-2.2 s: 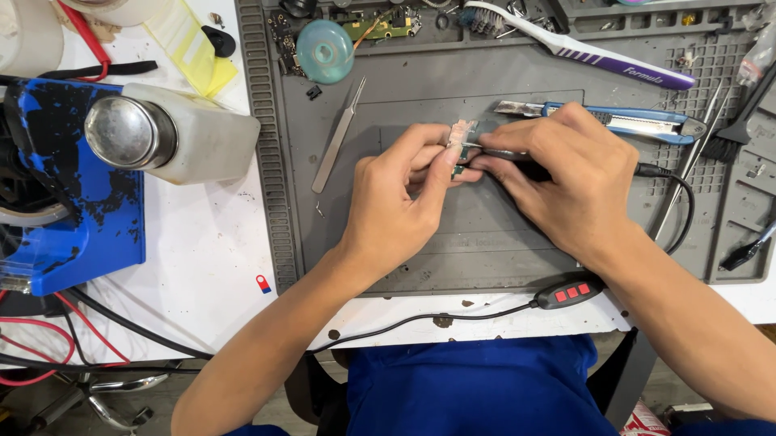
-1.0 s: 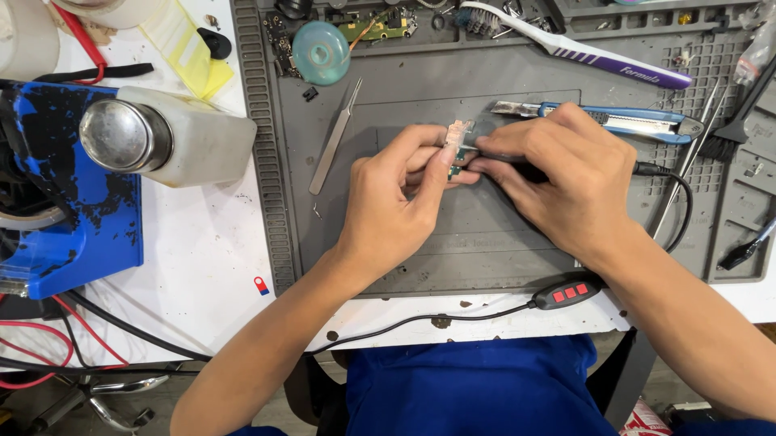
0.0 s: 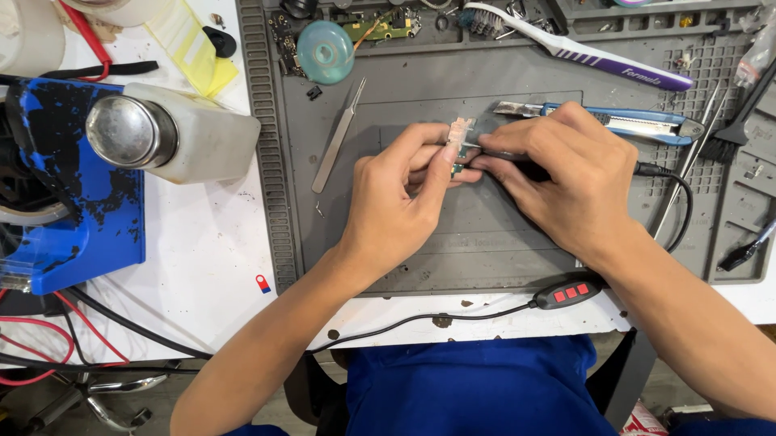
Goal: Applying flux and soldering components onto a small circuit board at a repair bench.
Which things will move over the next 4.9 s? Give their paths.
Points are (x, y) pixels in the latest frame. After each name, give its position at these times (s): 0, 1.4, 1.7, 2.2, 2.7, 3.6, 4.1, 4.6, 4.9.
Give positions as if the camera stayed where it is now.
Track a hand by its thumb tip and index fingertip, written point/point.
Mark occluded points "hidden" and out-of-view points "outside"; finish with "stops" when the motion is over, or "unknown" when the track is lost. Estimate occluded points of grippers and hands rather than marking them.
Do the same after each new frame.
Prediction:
left hand: (455, 152)/(461, 139) (452, 152)/(462, 139) (454, 150)/(460, 138) (450, 148)/(459, 138) (453, 148)/(462, 138) (452, 148)/(450, 151) (454, 148)/(456, 144) stops

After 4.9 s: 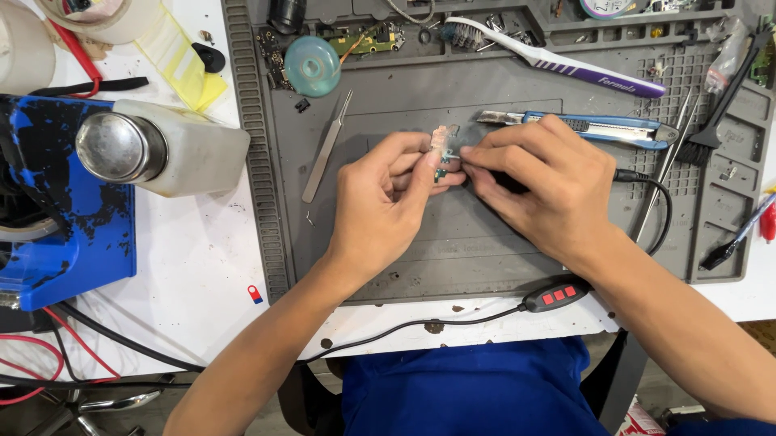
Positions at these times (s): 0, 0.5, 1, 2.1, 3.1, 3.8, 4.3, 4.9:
right hand: (471, 150)/(469, 156) (470, 151)/(469, 152) (471, 154)/(469, 157) (471, 161)/(471, 158) (483, 161)/(477, 166) stops

